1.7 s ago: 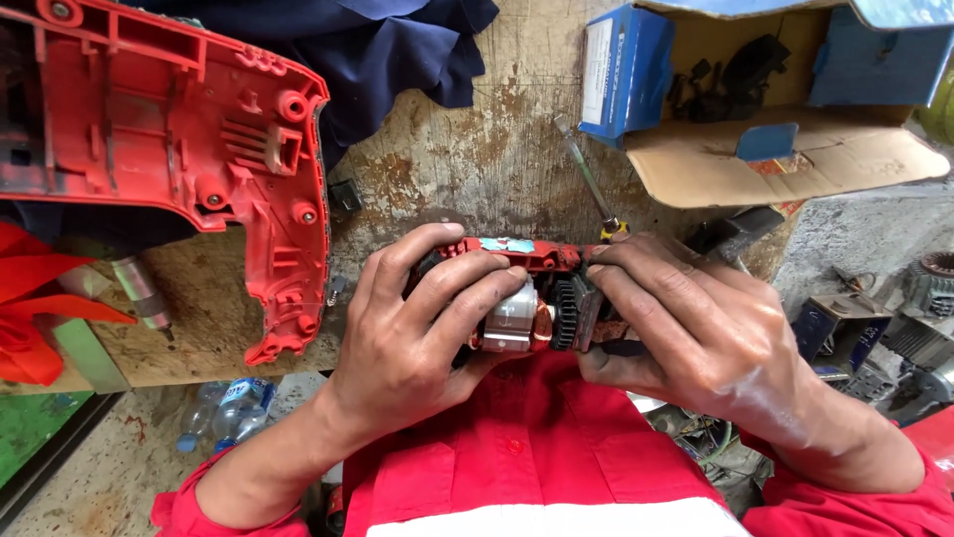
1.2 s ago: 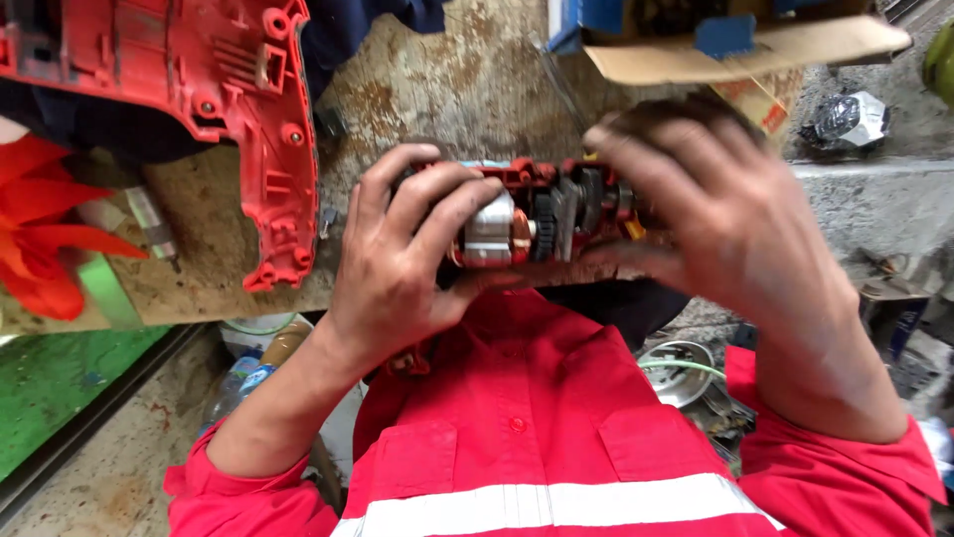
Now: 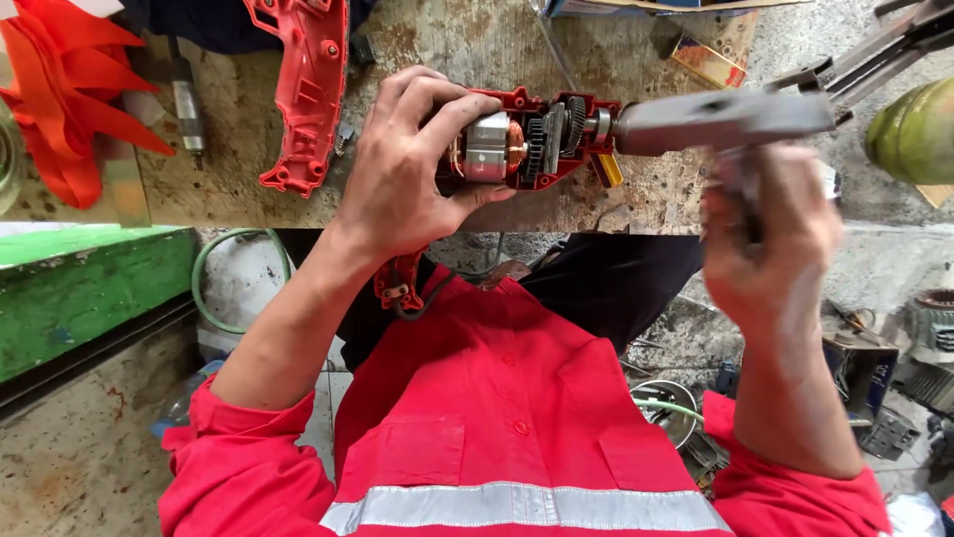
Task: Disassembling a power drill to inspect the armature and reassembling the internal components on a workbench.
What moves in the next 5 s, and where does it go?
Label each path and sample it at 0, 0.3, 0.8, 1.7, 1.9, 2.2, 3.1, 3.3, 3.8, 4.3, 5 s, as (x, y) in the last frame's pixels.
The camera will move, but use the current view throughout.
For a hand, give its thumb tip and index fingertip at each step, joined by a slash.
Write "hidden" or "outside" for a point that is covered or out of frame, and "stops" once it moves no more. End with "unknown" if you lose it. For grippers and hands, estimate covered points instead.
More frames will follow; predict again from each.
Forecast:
opened red power drill: (504, 146) (503, 150) (501, 150) (500, 150) (500, 148) (500, 144) (501, 148) (501, 148) (503, 151) (504, 153) (481, 160)
steel hammer: (733, 131) (642, 118) (661, 104) (680, 141) (790, 105) (794, 106) (656, 133) (592, 118) (655, 169) (596, 116) (523, 142)
left hand: (518, 196)/(490, 101) (514, 196)/(487, 101) (514, 195)/(489, 102) (504, 202)/(486, 92) (488, 184)/(483, 111) (487, 168)/(480, 97) (509, 190)/(487, 101) (507, 191)/(486, 101) (511, 194)/(495, 105) (510, 193)/(495, 105) (487, 196)/(468, 111)
right hand: (723, 183)/(739, 134) (654, 160)/(654, 119) (659, 152)/(669, 109) (693, 184)/(692, 146) (761, 152)/(813, 98) (768, 153)/(821, 103) (672, 186)/(670, 153) (626, 172)/(620, 119) (661, 213)/(660, 197) (634, 169)/(628, 125) (570, 185)/(552, 143)

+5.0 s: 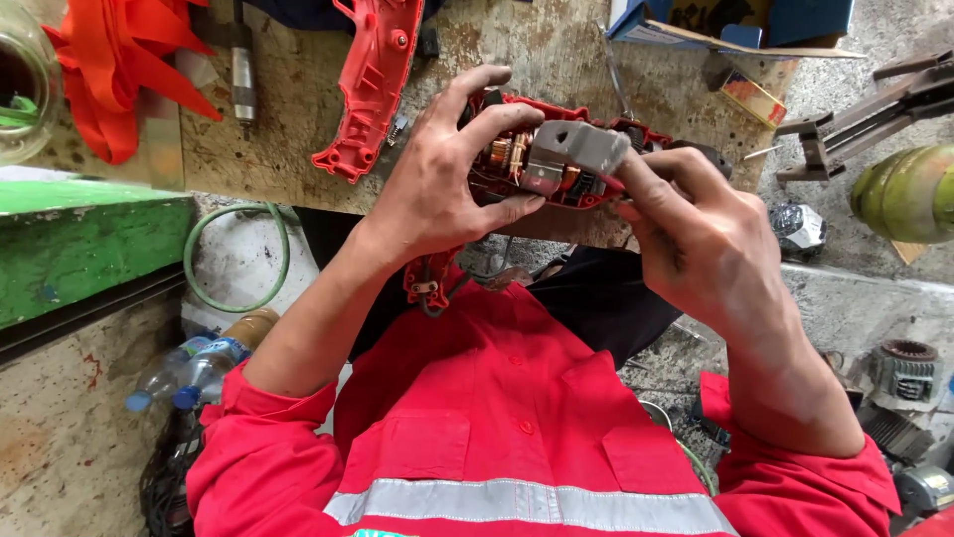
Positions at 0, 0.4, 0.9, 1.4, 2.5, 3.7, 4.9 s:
opened red power drill: (540, 164) (545, 165) (558, 160) (563, 161) (576, 162) (563, 160) (560, 161)
steel hammer: (587, 152) (606, 183) (812, 146) (763, 123) (795, 143) (747, 121) (747, 121)
left hand: (539, 200)/(536, 115) (480, 136)/(486, 83) (487, 136)/(487, 84) (489, 132)/(492, 78) (572, 179)/(573, 120) (575, 183)/(580, 135) (484, 139)/(484, 72)
right hand: (627, 199)/(618, 157) (646, 223)/(638, 195) (787, 194)/(810, 158) (761, 166)/(805, 133) (776, 185)/(810, 158) (700, 194)/(735, 162) (719, 185)/(727, 154)

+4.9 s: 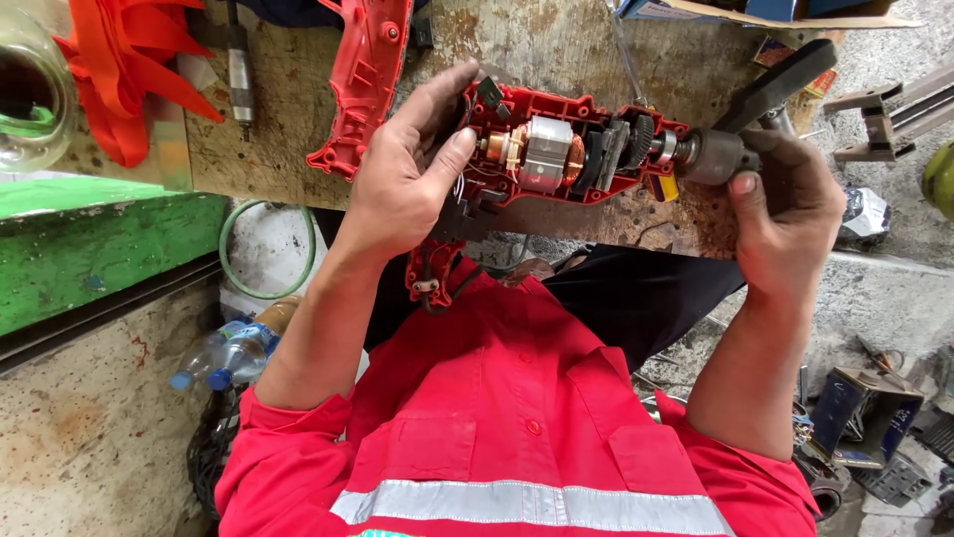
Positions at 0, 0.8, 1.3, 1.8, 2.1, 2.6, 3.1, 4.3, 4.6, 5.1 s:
opened red power drill: (558, 154) (558, 156) (565, 150) (566, 150) (565, 149) (567, 151) (569, 151) (568, 151) (576, 147) (570, 153)
left hand: (471, 134)/(470, 63) (477, 131)/(473, 64) (576, 166)/(567, 108) (576, 169)/(570, 105) (573, 183)/(567, 107) (543, 205)/(560, 109) (544, 207)/(563, 107) (543, 203)/(565, 109) (542, 202)/(567, 109) (549, 207)/(571, 110)
right hand: (738, 175)/(751, 140) (733, 180)/(754, 140) (734, 176)/(745, 139) (740, 169)/(737, 157) (714, 196)/(753, 150) (734, 174)/(751, 152) (755, 159)/(744, 141) (721, 186)/(751, 146) (696, 184)/(741, 126) (716, 186)/(739, 136)

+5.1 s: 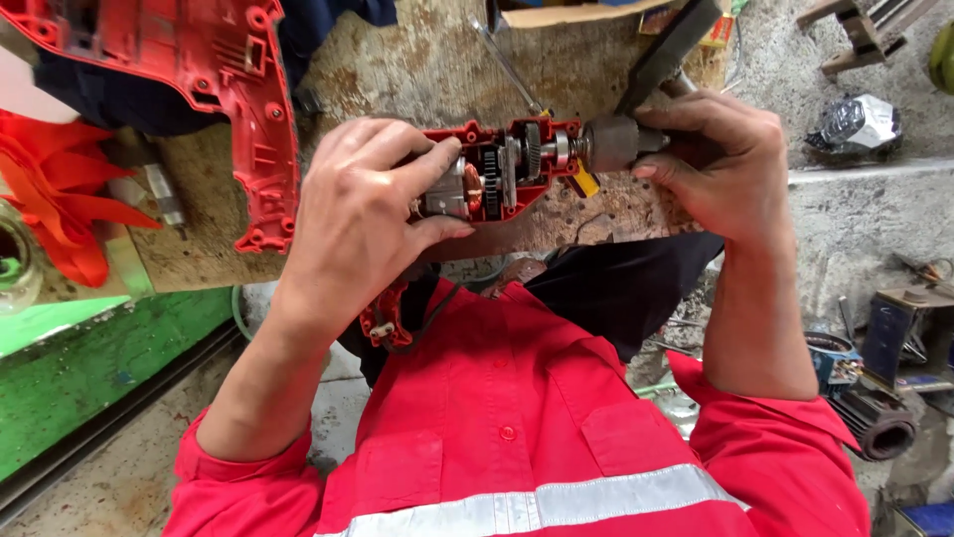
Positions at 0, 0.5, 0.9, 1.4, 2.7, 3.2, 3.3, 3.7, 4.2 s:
blue cardboard box: (581, 12) (581, 12) (581, 12) (581, 12) outside outside outside outside outside
left hand: (467, 234)/(452, 143) (462, 229)/(453, 142) (466, 230)/(455, 141) (471, 210)/(324, 68) (392, 5)/outside outside outside outside outside
right hand: (629, 173)/(644, 114) (630, 175)/(644, 115) (629, 174)/(643, 116) (637, 165)/(653, 126) outside outside/(616, 41) (620, 0)/(617, 49) (625, 54)/(607, 71) (638, 29)/outside

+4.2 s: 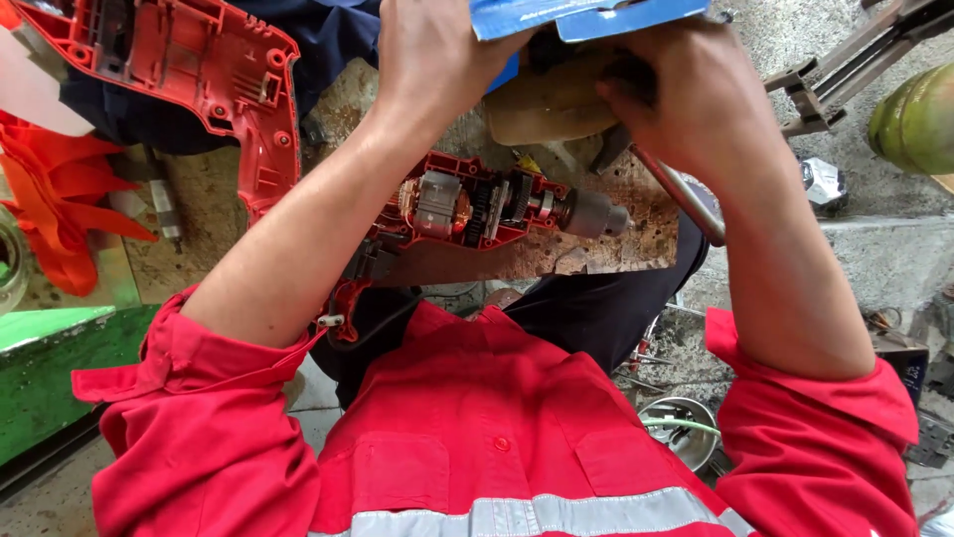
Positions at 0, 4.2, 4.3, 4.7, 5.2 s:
blue cardboard box: (589, 45) hidden (464, 48) stops
small black brush holder: hidden (583, 153) (591, 165) (607, 179) (622, 191)
right hand: (611, 90)/(610, 50) (577, 167)/(583, 131) (591, 176)/(606, 144) (615, 183)/(622, 171) (628, 195)/(633, 187)

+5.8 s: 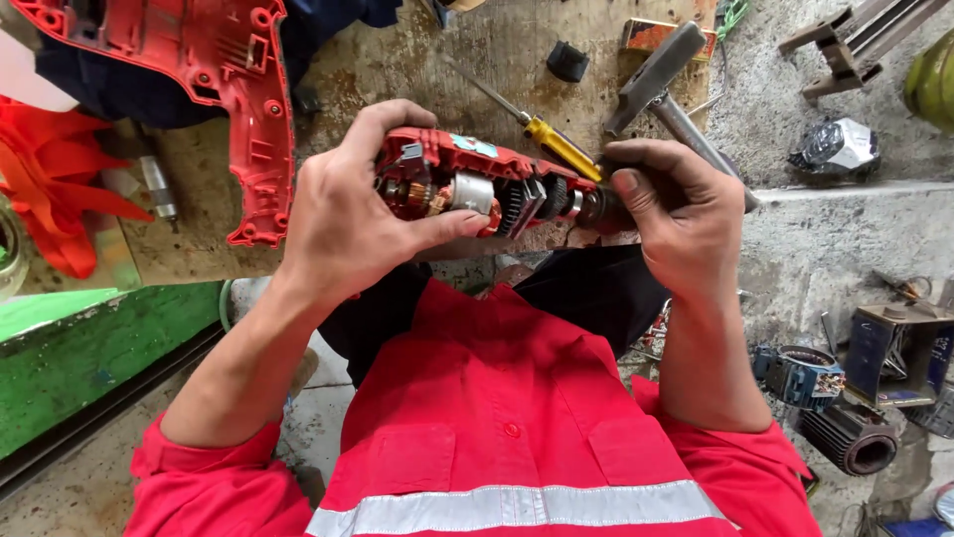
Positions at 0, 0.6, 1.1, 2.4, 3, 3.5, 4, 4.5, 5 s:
opened red power drill: (481, 191) (478, 210) (437, 169) (484, 302) (482, 336) (458, 391) (442, 512) (435, 527) (448, 529)
small black brush holder: (608, 164) (576, 178) (546, 240) (521, 294) (515, 305) (500, 357) (508, 429) (500, 407) (517, 496)
left hand: (482, 227)/(426, 126) (476, 249)/(410, 166) (441, 209)/(347, 129) (385, 239)/(461, 227) (352, 340)/(422, 288) (304, 409)/(384, 354) outside/(343, 495) outside/(320, 519) outside/(347, 511)
right hand: (612, 174)/(613, 153) (581, 181)/(581, 156) (558, 238)/(556, 229) (523, 293)/(524, 285) (521, 310)/(523, 302) (510, 366)/(512, 355) (514, 443)/(521, 408) (512, 439)/(511, 380) (538, 516)/(536, 471)

